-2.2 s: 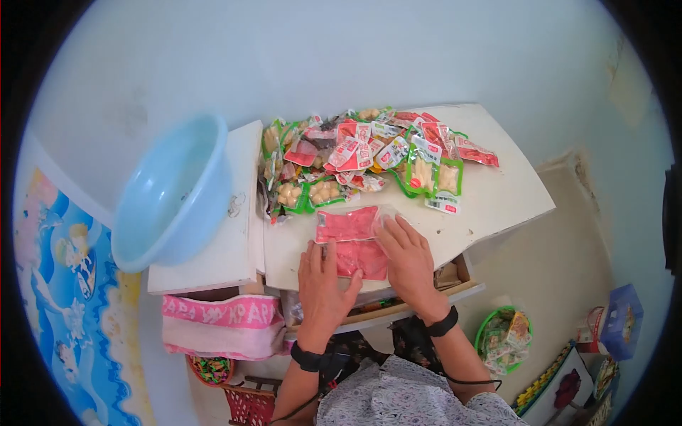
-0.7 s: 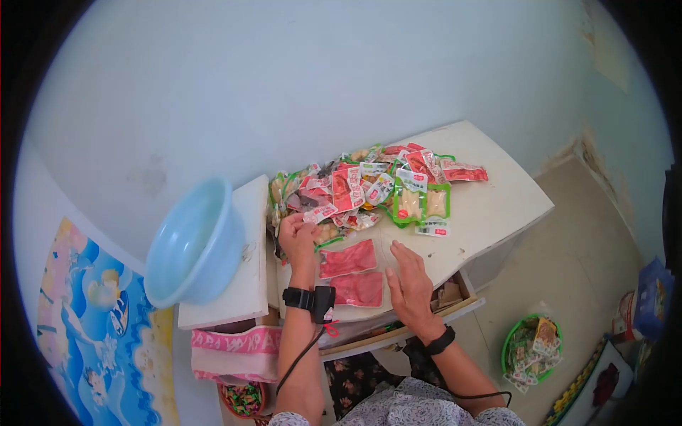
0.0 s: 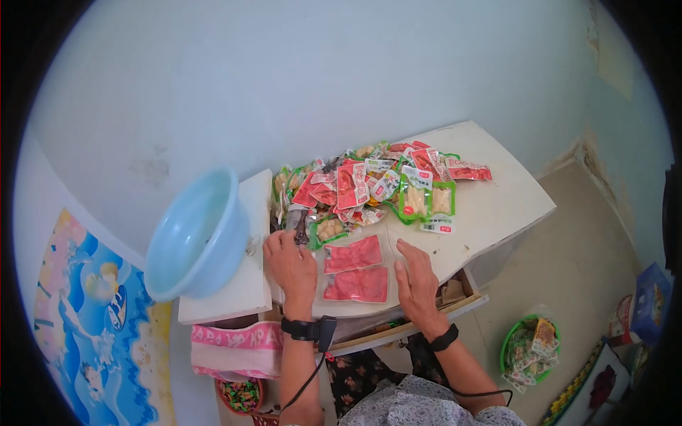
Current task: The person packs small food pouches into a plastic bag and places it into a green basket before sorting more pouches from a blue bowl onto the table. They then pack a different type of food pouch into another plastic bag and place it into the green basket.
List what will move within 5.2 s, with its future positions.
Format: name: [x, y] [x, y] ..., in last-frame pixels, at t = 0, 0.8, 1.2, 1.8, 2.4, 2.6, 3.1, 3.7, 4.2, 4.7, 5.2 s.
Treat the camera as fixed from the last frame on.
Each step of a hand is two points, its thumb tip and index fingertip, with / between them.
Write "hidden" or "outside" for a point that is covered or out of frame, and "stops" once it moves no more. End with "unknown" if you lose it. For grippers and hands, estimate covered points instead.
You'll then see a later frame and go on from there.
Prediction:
clear plastic bag: [357, 269] [357, 269] [357, 269] [357, 269] [356, 269] [356, 273] [370, 277] [371, 276] [375, 277] stops
red food pouch: [351, 184] [330, 184] [359, 266] [454, 266] [421, 271] [404, 275] [360, 288] stops
red food pouch: hidden hidden [321, 198] [321, 198] [321, 198] [321, 198] [321, 198] [321, 198] [319, 196] [324, 209] [431, 258]
left hand: [301, 247]/[296, 233] [306, 199]/[307, 194] [323, 279]/[328, 274] [388, 292]/[368, 274] [394, 268]/[391, 267] [406, 269]/[402, 267] [345, 286]/[328, 273] [324, 276]/[309, 259] [331, 217]/[325, 208] [291, 220]/[296, 218] [380, 271]/[372, 259]
right hand: [398, 266]/[402, 246] [400, 266]/[403, 246] [432, 266]/[424, 254] [485, 272]/[482, 270] [447, 265]/[444, 264] [427, 268]/[424, 267] [410, 278]/[412, 281] [416, 261]/[416, 264] [418, 260]/[417, 261] [440, 253]/[436, 252] [461, 263]/[455, 256]

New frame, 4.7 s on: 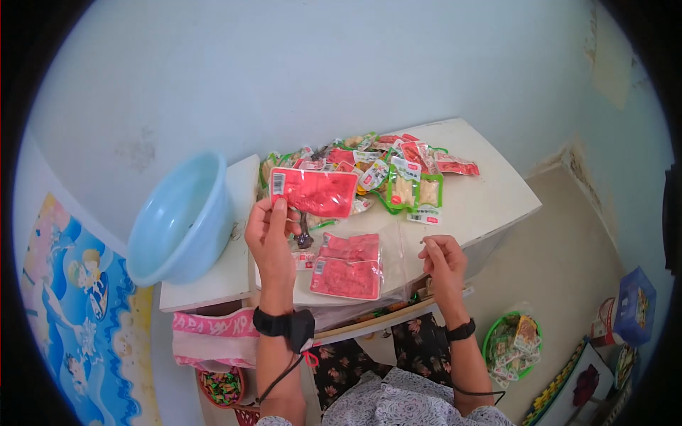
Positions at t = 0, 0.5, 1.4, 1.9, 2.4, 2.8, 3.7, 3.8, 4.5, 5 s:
clear plastic bag: [360, 265] [363, 267] [355, 258] [355, 261] [358, 261] [357, 258] [368, 256] [367, 256] [368, 249] [368, 249]
red food pouch: [313, 193] [420, 245] [411, 259] [360, 240] stops
red food pouch: [339, 181] [339, 181] [339, 181] [339, 181] [339, 181] [339, 181] [325, 175] [325, 178] [400, 275] [466, 245]
left hand: [280, 201]/[285, 200] [369, 255]/[361, 243] [392, 266]/[388, 253] [395, 275]/[392, 262] [335, 276]/[312, 247] [331, 273]/[316, 241] [323, 199]/[313, 191] [309, 196]/[304, 189] [360, 280]/[367, 264] [397, 272]/[384, 252]
right hand: [428, 242]/[423, 240] [450, 250]/[444, 244] [434, 256]/[429, 258] [389, 253]/[393, 237] [384, 257]/[389, 244] [394, 245]/[390, 236] [414, 232]/[408, 233] [415, 232]/[408, 233] [423, 268]/[414, 263] [485, 248]/[478, 250]

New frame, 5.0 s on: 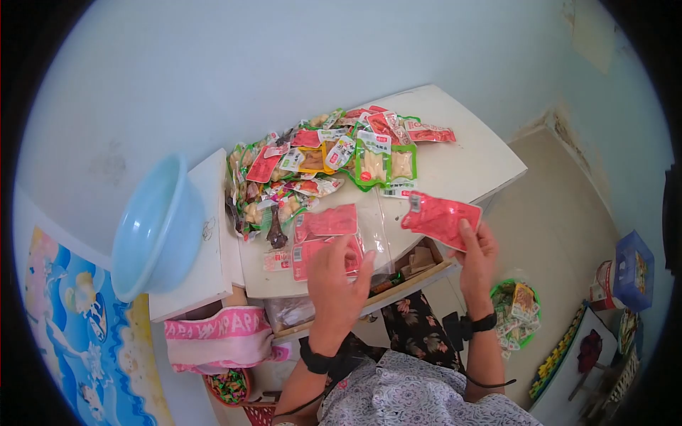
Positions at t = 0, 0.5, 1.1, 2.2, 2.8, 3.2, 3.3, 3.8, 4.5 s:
clear plastic bag: [339, 235] [334, 238] [327, 244] [336, 247] [342, 245] [339, 247] [339, 247] [337, 238] [337, 238]
red food pouch: [441, 220] [401, 237] [322, 257] [317, 265] stops
red food pouch: [263, 164] [263, 164] [263, 164] [263, 164] [261, 163] [270, 186] [265, 190] [373, 271] [350, 239]
left hand: [369, 255]/[352, 236] [375, 248]/[368, 242] [374, 254]/[367, 242] [276, 212]/[266, 198] [273, 189]/[260, 181] [246, 192]/[241, 182] [245, 195]/[240, 185] [339, 299]/[340, 298] [371, 272]/[363, 254]
right hand: [466, 221]/[458, 223] [423, 235]/[417, 239] [366, 249]/[361, 252] [393, 220]/[393, 226] [397, 218]/[396, 219] [398, 220]/[396, 221] [398, 219]/[397, 221] [412, 227]/[391, 226] [396, 256]/[401, 232]

